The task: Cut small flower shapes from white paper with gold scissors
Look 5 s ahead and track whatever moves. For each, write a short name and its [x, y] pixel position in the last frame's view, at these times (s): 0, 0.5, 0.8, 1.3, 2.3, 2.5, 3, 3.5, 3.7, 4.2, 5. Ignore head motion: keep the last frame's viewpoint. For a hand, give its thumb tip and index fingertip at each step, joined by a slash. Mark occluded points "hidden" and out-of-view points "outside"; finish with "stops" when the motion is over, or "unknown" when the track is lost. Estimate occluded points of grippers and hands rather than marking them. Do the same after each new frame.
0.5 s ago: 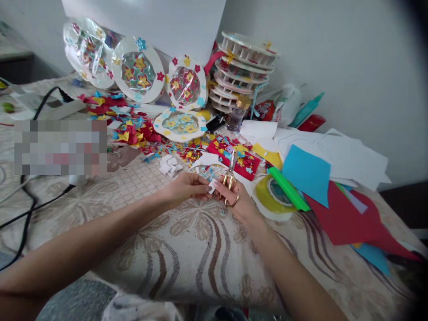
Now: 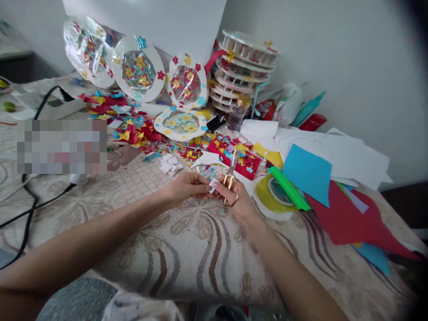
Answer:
gold scissors: [230, 178] [230, 193] [232, 195] [229, 196] [234, 182] [233, 181] [237, 182] [242, 180] [243, 178] [249, 173] [242, 177]
left hand: [215, 190]/[213, 188] [210, 181]/[207, 179] [209, 181]/[208, 171] [208, 183]/[210, 176] [174, 160]/[175, 158] [170, 157]/[173, 159] [174, 177]/[176, 178] [177, 172]/[177, 177] [199, 180]/[201, 184] [196, 181]/[194, 181] [195, 168]/[197, 163]
right hand: [215, 182]/[216, 186] [222, 199]/[225, 203] [224, 202]/[231, 207] [223, 203]/[231, 210] [228, 185]/[231, 197] [228, 184]/[230, 196] [231, 182]/[232, 194] [235, 179]/[235, 191] [237, 177]/[236, 189] [243, 173]/[242, 186] [235, 176]/[235, 189]

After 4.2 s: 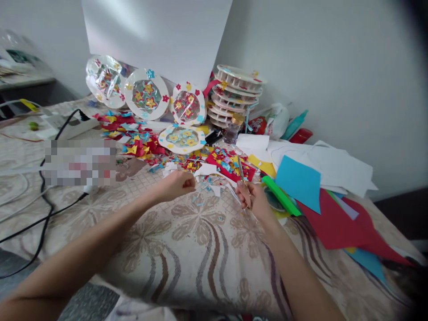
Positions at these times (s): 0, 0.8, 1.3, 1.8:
gold scissors: [243, 182] [237, 186] [239, 183] [231, 184]
large curved white paper scrap: [209, 169] [208, 169] [214, 166] [218, 182]
left hand: [196, 189]/[195, 190] [195, 178]/[197, 174] [205, 177]/[201, 174] [218, 207]/[213, 205]
right hand: [238, 182]/[238, 194] [231, 184]/[232, 197] [229, 184]/[230, 191] [218, 188]/[223, 195]

